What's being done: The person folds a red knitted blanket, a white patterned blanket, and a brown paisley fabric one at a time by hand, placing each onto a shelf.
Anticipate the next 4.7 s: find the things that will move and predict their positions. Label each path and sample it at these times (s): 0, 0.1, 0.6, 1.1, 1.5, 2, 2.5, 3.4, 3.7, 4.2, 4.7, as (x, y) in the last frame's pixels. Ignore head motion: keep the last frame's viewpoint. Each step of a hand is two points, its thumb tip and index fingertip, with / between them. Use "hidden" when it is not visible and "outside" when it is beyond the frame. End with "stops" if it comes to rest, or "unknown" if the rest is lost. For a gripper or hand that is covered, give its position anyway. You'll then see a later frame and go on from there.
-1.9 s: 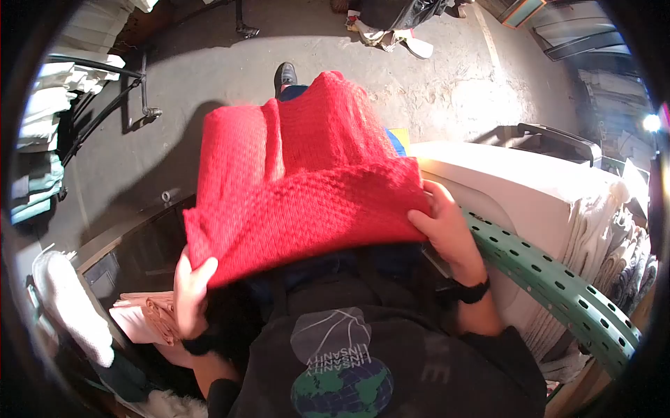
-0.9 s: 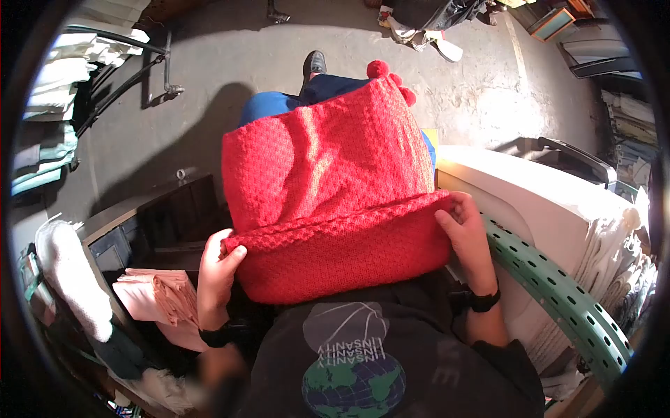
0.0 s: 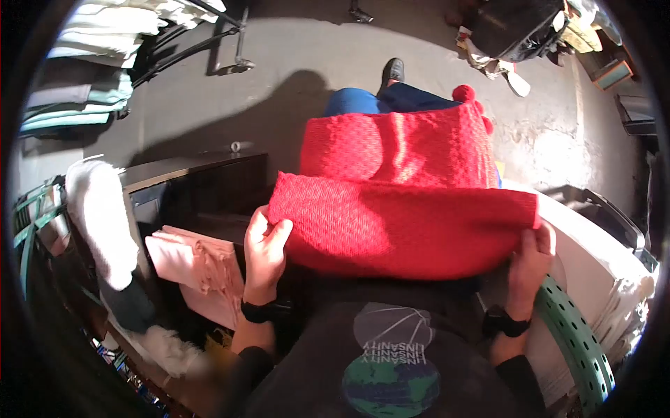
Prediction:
red knitted blanket with pom-poms: (403, 199) (404, 188) (400, 183) (408, 158) (408, 167) (406, 172) (413, 213) (420, 207) (411, 208) (375, 197) (365, 197)
left hand: (288, 221)/(286, 206) (281, 215)/(280, 199) (312, 203)/(314, 189) (299, 177)/(300, 173) (311, 203)/(315, 190) (305, 209)/(304, 196) (296, 239)/(293, 227) (339, 236)/(334, 198) (367, 254)/(372, 227) (295, 212)/(345, 198) (355, 234)/(351, 199)
right hand: (526, 227)/(528, 218) (535, 217)/(540, 200) (491, 212)/(492, 198) (511, 165)/(512, 151) (502, 201)/(508, 184) (499, 215)/(506, 206) (514, 245)/(521, 228) (485, 237)/(500, 224) (499, 234)/(499, 221) (340, 266)/(334, 246) (388, 233)/(384, 215)

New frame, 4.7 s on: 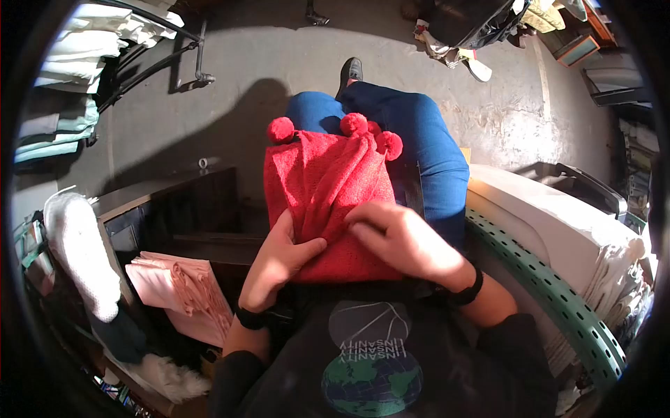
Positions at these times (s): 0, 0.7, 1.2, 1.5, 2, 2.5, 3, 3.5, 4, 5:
red knitted blanket with pom-poms: (330, 201) (328, 212) (330, 208) (323, 211) (324, 211) (321, 206) (323, 209) (325, 205) (311, 232) (293, 296)
left hand: (325, 239)/(317, 204) (297, 250)/(296, 221) (313, 238)/(303, 221) (291, 248)/(284, 223) (289, 176)/(266, 154) (277, 168)/(266, 167) (286, 222)/(278, 191) (288, 268)/(302, 242) (337, 330)/(288, 258) (185, 304)/(205, 286)
right hand: (356, 234)/(350, 216) (352, 163)/(349, 148) (351, 173)/(340, 148) (378, 213)/(372, 182) (367, 224)/(367, 191) (369, 238)/(362, 199) (388, 248)/(357, 227) (359, 226)/(334, 208) (329, 274)/(315, 241) (417, 321)/(384, 235)

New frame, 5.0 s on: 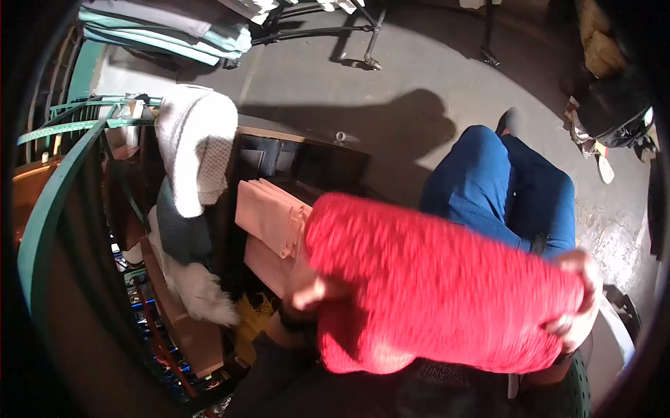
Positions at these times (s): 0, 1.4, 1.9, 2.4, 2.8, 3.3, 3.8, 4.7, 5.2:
red knitted blanket with pom-poms: (429, 287) (185, 296) (270, 317) (276, 278) (268, 265) (281, 272) (289, 268) stops
left hand: (341, 246)/(368, 240) (151, 322)/(133, 291) (224, 324)/(226, 298) (233, 269)/(236, 250) (230, 241)/(221, 233) (262, 237)/(240, 229) (286, 210)/(265, 193) (505, 247)/(510, 241) (495, 238)/(507, 231)
right hand: (543, 331)/(547, 264) (526, 190)/(517, 183) (526, 189)/(517, 184) (525, 189)/(517, 183) (524, 188)/(517, 183) (524, 187)/(517, 182) (526, 187)/(518, 182) (567, 372)/(582, 361) unknown

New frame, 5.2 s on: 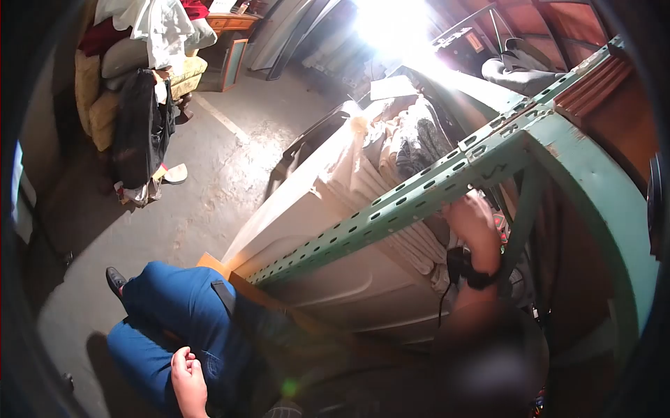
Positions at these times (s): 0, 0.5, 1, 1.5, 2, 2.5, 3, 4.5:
white and gray patterned blanket: (431, 136) (423, 128) (441, 136) (355, 371) (169, 341) (180, 360) (161, 361) (132, 410)
left hand: (194, 363)/(188, 350) (191, 356)/(187, 347) (195, 362)/(189, 350) (195, 365)/(187, 351) (134, 360)/(147, 337) (176, 369)/(139, 340) (122, 370)/(120, 357) (132, 381)/(126, 355)
right hand: (447, 204)/(450, 203) (422, 146)/(432, 129) (445, 173)/(454, 164) (401, 349)/(373, 333) (160, 319)/(156, 313) (166, 322)/(159, 328) (198, 337)/(203, 341) outside/(162, 412)

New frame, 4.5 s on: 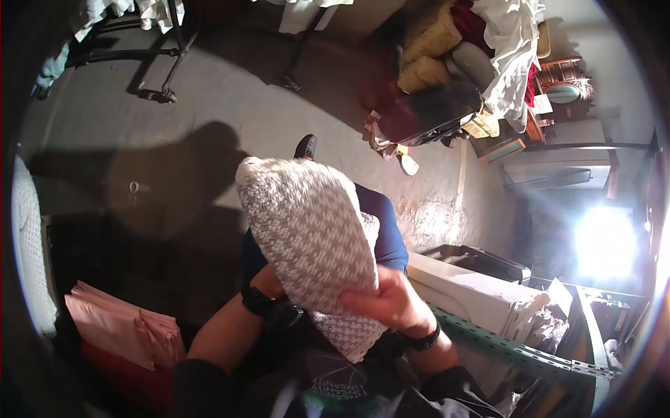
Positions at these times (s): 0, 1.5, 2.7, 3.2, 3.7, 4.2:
white and gray patterned blanket: (314, 246) (389, 189) (359, 254) (372, 291) (387, 294) (385, 297)
left hand: (317, 227)/(335, 212) (310, 139)/(312, 117) (311, 300)/(315, 289) (353, 372)/(364, 333) (330, 379)/(353, 363) (308, 333)/(326, 318)
right hand: (342, 301)/(328, 282) (472, 190)/(477, 167) (396, 299)/(392, 288) (413, 334)/(406, 330) (443, 360)/(434, 341) (475, 367)/(457, 368)

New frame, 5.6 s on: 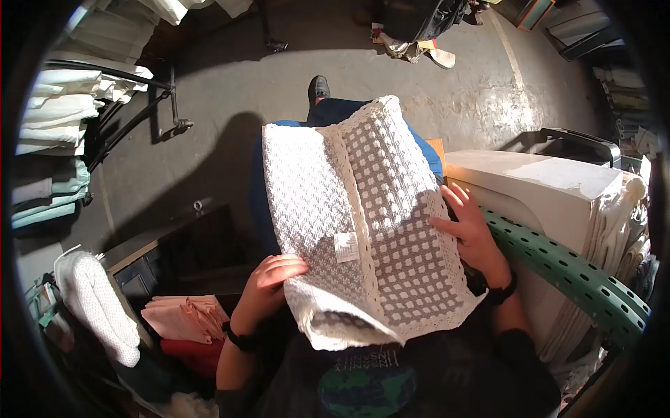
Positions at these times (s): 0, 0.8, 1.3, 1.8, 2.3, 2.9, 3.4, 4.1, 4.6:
white and gray patterned blanket: (361, 230) (346, 201) (349, 195) (355, 200) (351, 199) (343, 208) (350, 213) (359, 217) (353, 216)
left hand: (301, 283)/(305, 269) (284, 259)/(285, 242) (278, 233)/(276, 214) (277, 237)/(276, 224) (286, 233)/(261, 218) (284, 241)/(284, 236) (288, 242)/(276, 235) (329, 276)/(314, 237) (325, 247)/(318, 207)
right hand: (454, 229)/(431, 217) (437, 229)/(437, 223) (432, 233)/(428, 224) (436, 224)/(434, 217) (440, 216)/(446, 202) (438, 202)/(442, 182) (423, 211)/(435, 189) (376, 220)/(339, 198) (375, 243)/(338, 224)

